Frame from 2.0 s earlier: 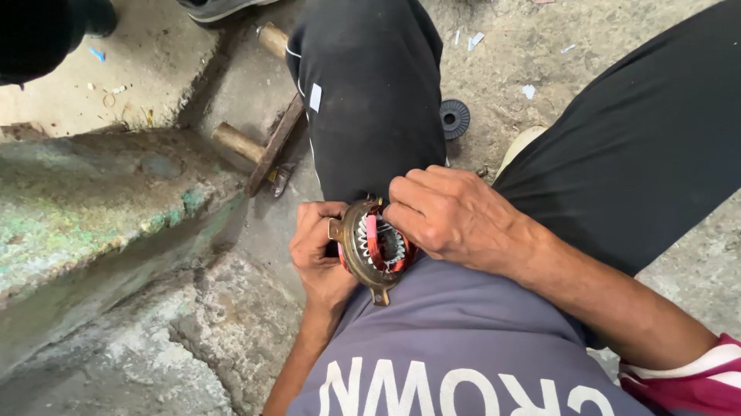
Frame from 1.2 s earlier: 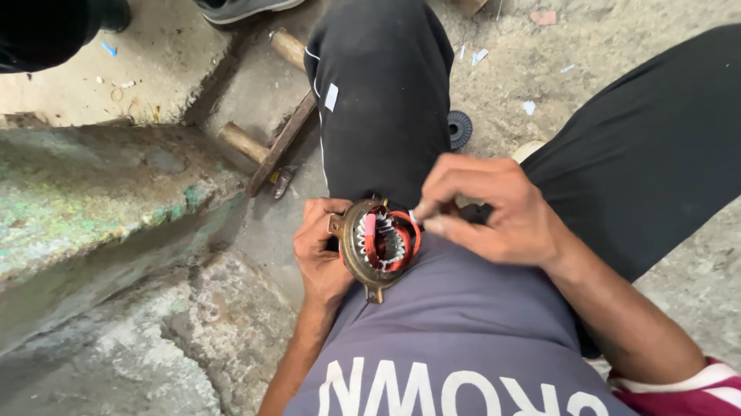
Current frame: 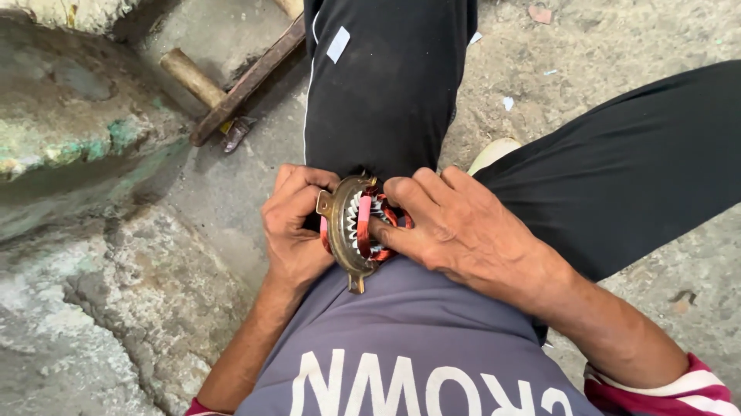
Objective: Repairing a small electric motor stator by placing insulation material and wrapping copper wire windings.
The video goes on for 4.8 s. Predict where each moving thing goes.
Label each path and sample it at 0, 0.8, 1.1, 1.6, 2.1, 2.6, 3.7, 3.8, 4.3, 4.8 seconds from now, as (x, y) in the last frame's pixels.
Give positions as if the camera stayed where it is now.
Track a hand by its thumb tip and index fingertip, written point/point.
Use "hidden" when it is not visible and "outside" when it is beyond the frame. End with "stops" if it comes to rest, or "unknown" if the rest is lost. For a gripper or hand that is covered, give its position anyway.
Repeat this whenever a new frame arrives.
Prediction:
left hand: (361, 220)/(339, 209) (357, 222)/(341, 213) (361, 226)/(341, 213) (375, 222)/(342, 212) (374, 219)/(345, 213) (360, 223)/(344, 215) (360, 228)/(345, 224) stops
right hand: (410, 230)/(368, 220) (428, 230)/(391, 224) (383, 233)/(393, 190) (391, 226)/(398, 198) (399, 208)/(400, 194) (398, 213)/(401, 189) (395, 227)/(400, 206) (393, 230)/(390, 212) (395, 217)/(387, 210) (406, 211)/(401, 206)

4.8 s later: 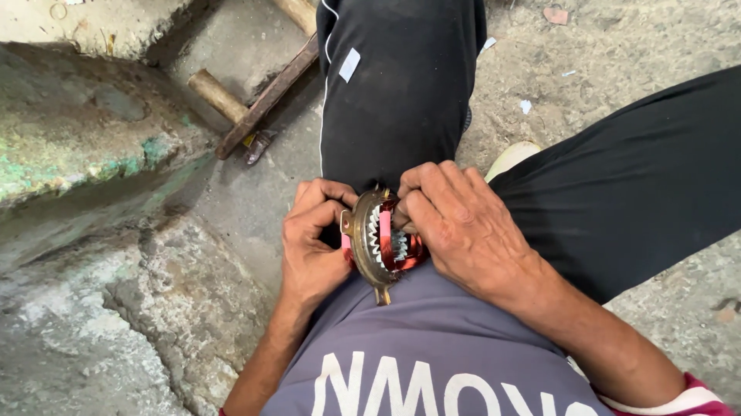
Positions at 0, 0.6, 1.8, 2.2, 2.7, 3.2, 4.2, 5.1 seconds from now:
motor stator with copper windings: (379, 238) (378, 241) (366, 272) (371, 266) (368, 258) (372, 258) stops
left hand: (367, 231)/(354, 228) (368, 234)/(353, 230) (373, 265)/(359, 206) (364, 253)/(368, 201) (352, 252)/(368, 191) (362, 254)/(371, 190) (376, 254)/(373, 191) (369, 243)/(372, 187)
right hand: (416, 216)/(411, 211) (411, 230)/(421, 195) (395, 255)/(397, 222) (401, 243)/(398, 215) (417, 224)/(416, 190) (406, 251)/(412, 228) (398, 237)/(408, 228) (413, 224)/(423, 233)

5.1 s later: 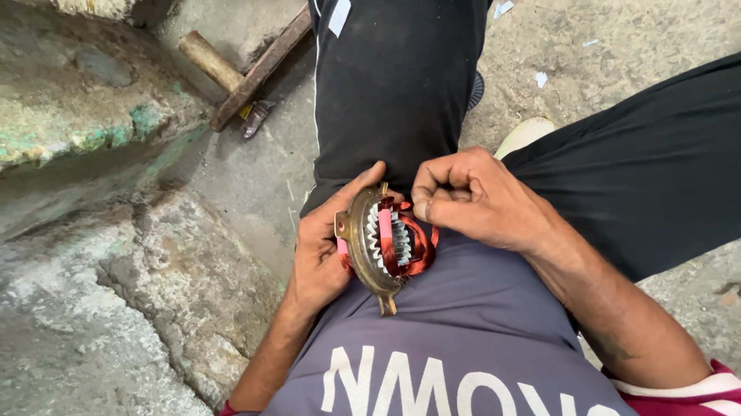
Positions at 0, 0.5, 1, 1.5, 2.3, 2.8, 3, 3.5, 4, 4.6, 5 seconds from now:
left hand: (373, 228)/(376, 168) (379, 233)/(381, 169) (380, 231)/(381, 170) (379, 234)/(378, 172) (376, 235)/(376, 169) (399, 249)/(382, 170) (397, 241)/(380, 172) (383, 238)/(365, 164) (397, 242)/(375, 160) (386, 220)/(379, 165) (387, 226)/(372, 162)
right hand: (420, 208)/(430, 218) (449, 214)/(438, 197) (441, 224)/(437, 209) (423, 231)/(408, 215) (414, 217)/(411, 199) (406, 221)/(426, 209) (411, 221)/(419, 214) (416, 219)/(424, 200) (422, 220)/(410, 193) (431, 218)/(420, 207) (433, 220)/(425, 198)

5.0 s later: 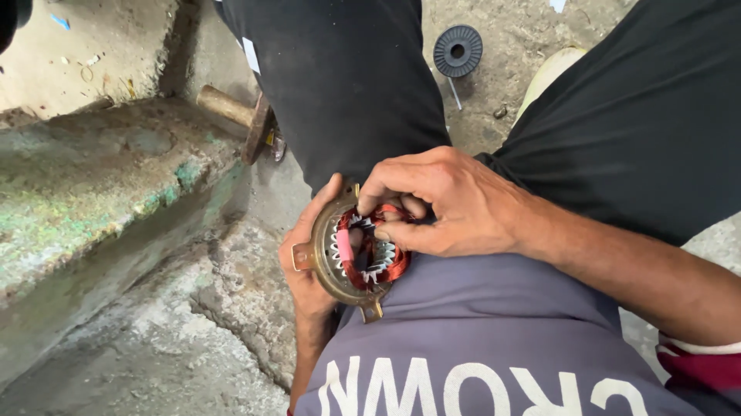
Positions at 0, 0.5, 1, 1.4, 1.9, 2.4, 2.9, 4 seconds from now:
motor stator with copper windings: (351, 251) (352, 250) (353, 245) (354, 247) (357, 240) (360, 239) (358, 236) (366, 241)
left hand: (356, 238)/(330, 179) (363, 255)/(334, 186) (361, 233)/(335, 179) (363, 231)/(332, 179) (361, 229)/(309, 191) (368, 229)/(347, 224) (357, 222)/(350, 219) (383, 216)/(351, 217)
right hand: (386, 227)/(372, 208) (388, 213)/(374, 211) (395, 213)/(381, 211) (392, 210)/(375, 203) (396, 204)/(388, 199) (396, 208)/(391, 200) (390, 196)/(390, 191) (391, 207)/(398, 201)

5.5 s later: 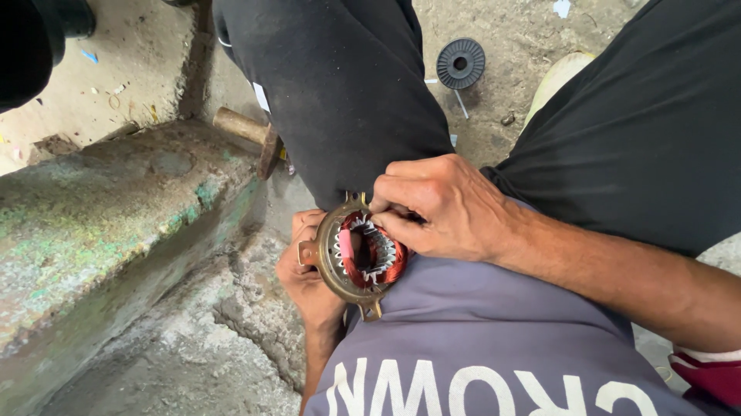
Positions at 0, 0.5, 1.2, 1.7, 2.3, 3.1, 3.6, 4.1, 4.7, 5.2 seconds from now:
small white insulation paper strip: hidden hidden hidden (361, 148) (366, 153) hidden hidden hidden (355, 234) (355, 231)
left hand: (358, 251)/(346, 242) (358, 244)/(350, 235) (359, 244)/(340, 235) (352, 240)/(338, 228) (342, 234)/(336, 224) (343, 236)/(334, 232) (344, 237)/(335, 229) stops
right hand: (382, 218)/(385, 210) (377, 209)/(388, 207) (446, 222)/(453, 204) (370, 156)/(366, 139) (371, 159)/(371, 148) (361, 233)/(368, 224) (370, 232)/(375, 229) (377, 233)/(372, 226) (384, 237)/(383, 231) (385, 233)/(371, 220)

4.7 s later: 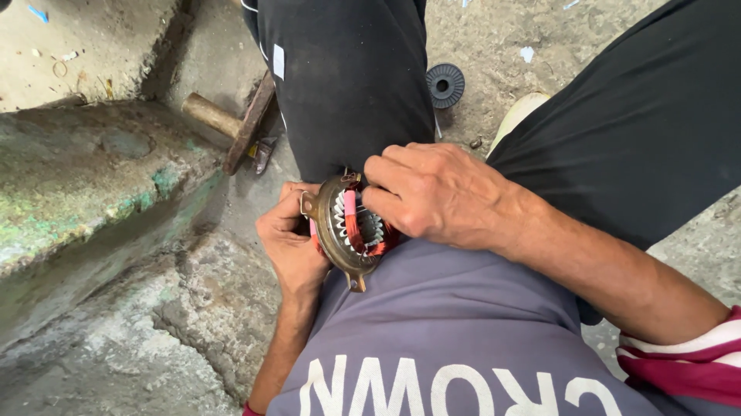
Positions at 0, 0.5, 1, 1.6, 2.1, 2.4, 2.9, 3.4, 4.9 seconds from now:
motor stator with copper windings: (351, 225) (351, 224) (351, 223) (358, 223) (357, 224) (356, 226) (358, 229) (361, 231) (359, 239)
left hand: (343, 212)/(336, 199) (342, 208)/(336, 201) (346, 207)/(337, 206) (352, 209)/(343, 201) (352, 206)/(343, 198) (352, 215)/(343, 199) (355, 216)/(346, 207) (357, 226)/(344, 219) (357, 233)/(339, 229)
right hand: (387, 206)/(388, 198) (389, 201)/(378, 186) (391, 197)/(390, 190) (392, 186)/(393, 180) (390, 186)/(392, 180) (386, 189)/(392, 181) (379, 191)/(390, 182) (382, 198)/(393, 187) (383, 220)/(394, 211)

